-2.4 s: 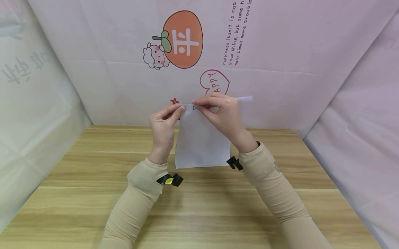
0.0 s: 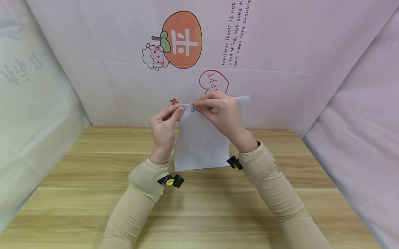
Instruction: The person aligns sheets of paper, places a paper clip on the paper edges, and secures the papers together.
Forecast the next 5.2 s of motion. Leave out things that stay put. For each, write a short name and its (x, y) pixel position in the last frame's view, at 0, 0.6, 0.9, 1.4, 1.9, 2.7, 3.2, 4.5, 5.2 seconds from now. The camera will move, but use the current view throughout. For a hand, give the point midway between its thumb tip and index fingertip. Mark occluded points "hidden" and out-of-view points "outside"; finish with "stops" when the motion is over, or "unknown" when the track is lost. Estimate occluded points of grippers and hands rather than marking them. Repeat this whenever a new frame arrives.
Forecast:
green paper clip: (192, 109) (191, 107) (189, 106) (185, 105) (187, 106) (184, 103) (184, 103) stops
left hand: (186, 106) (184, 106) (183, 105) (180, 104) (180, 105) (178, 103) (177, 102) (176, 102) (179, 106)
right hand: (199, 106) (203, 105) (209, 105) (220, 105) (225, 105) (242, 100) (245, 107) (235, 131) (233, 138)

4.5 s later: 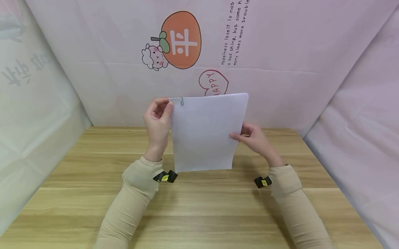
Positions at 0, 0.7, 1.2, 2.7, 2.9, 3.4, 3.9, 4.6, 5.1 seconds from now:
stack of white paper: (205, 136) (205, 135) (205, 136) (206, 137) (206, 138) (207, 139) (207, 142) (207, 148) (207, 151)
green paper clip: (182, 102) (182, 100) (182, 99) (184, 97) (184, 96) (186, 96) (188, 102) (189, 109) (190, 114)
left hand: (175, 102) (178, 106) (181, 110) (181, 112) (181, 111) (182, 111) (184, 115) (185, 120) (186, 124)
right hand: (234, 131) (233, 138) (233, 139) (233, 140) (232, 139) (233, 140) (233, 145) (232, 149) (231, 150)

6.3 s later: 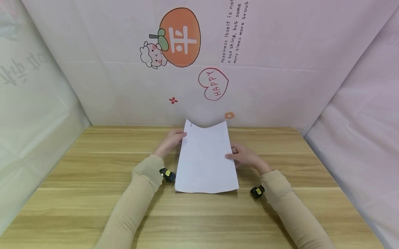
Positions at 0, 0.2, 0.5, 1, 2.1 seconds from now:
right hand: (229, 154) (229, 154) (230, 154) (231, 156) (237, 159)

